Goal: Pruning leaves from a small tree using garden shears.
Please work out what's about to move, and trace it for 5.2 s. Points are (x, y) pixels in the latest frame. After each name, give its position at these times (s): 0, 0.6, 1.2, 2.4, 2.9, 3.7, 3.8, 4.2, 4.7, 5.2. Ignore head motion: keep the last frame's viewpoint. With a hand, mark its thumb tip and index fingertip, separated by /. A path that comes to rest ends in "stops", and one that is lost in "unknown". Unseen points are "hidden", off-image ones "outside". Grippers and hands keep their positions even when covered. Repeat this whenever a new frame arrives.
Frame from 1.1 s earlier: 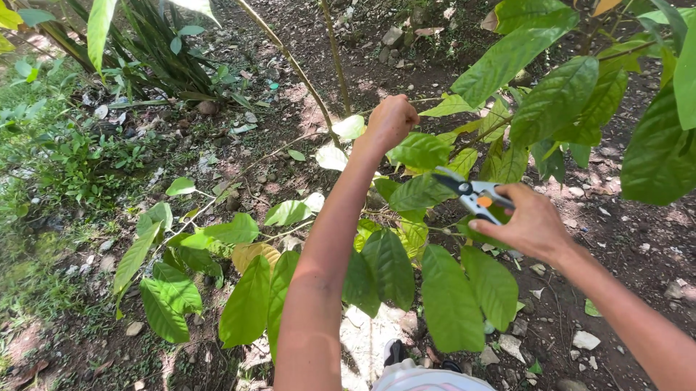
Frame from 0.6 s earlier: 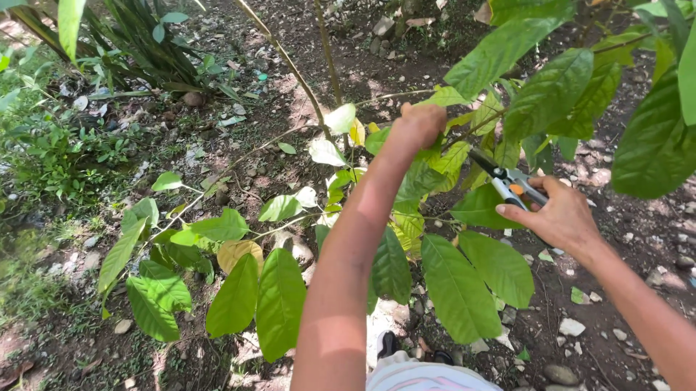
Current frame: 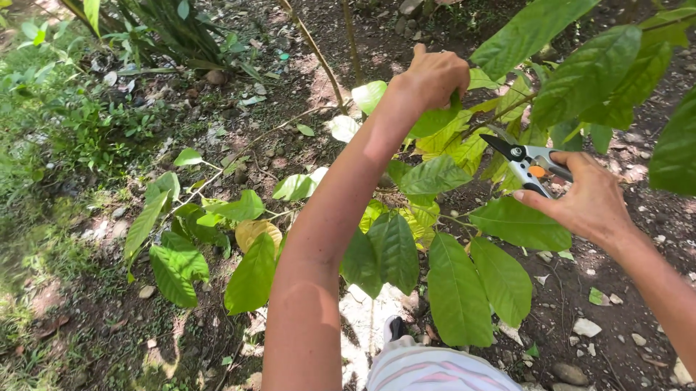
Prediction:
garden shears with orange button: (527, 164) (502, 148) (480, 138) (471, 135) (464, 135) (459, 138) (462, 138) (457, 144) (562, 189) (617, 187)
small light green leaf: (434, 118) (424, 117) (427, 127) (417, 126) (417, 125) (414, 133) (416, 132) (417, 124) (418, 114) (418, 114)
large dark green leaf: (585, 75) (585, 75) (585, 75) (585, 75) (585, 75) (585, 75) (585, 75) (585, 75) (585, 75) (613, 71)
left hand: (442, 107)/(458, 98) (437, 92)/(440, 100) (451, 114)/(458, 110) (438, 108)/(449, 99) (442, 110)/(448, 99) (445, 119)/(454, 107) (448, 119)/(454, 107) (460, 118)/(470, 106) (517, 121)/(508, 92) (547, 126)/(567, 106)
right hand: (520, 200)/(559, 160) (492, 185)/(533, 139) (474, 174)/(511, 129) (464, 173)/(496, 131) (455, 170)/(488, 133) (449, 169)/(479, 141) (451, 170)/(483, 141) (449, 173)/(482, 142) (554, 222)/(591, 185) (628, 199)/(609, 189)

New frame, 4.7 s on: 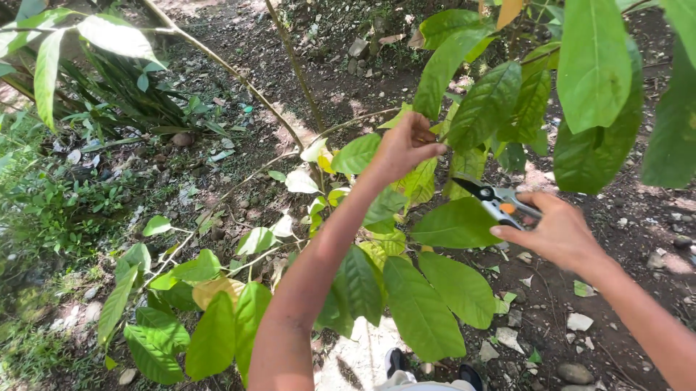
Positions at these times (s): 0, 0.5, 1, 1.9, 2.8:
garden shears with orange button: (498, 201) (545, 190) (521, 172) (507, 170) (493, 163)
large dark green leaf: (484, 105) (508, 99) (482, 117) (480, 120) (484, 112)
left hand: (443, 149)/(431, 125) (470, 148)/(481, 130) (469, 152)/(467, 121) (460, 157)/(453, 120) (457, 160)/(455, 121)
right hand: (497, 233)/(523, 193) (554, 200)/(541, 192) (538, 179)/(514, 187) (528, 175)/(509, 178) (512, 170)/(495, 172)

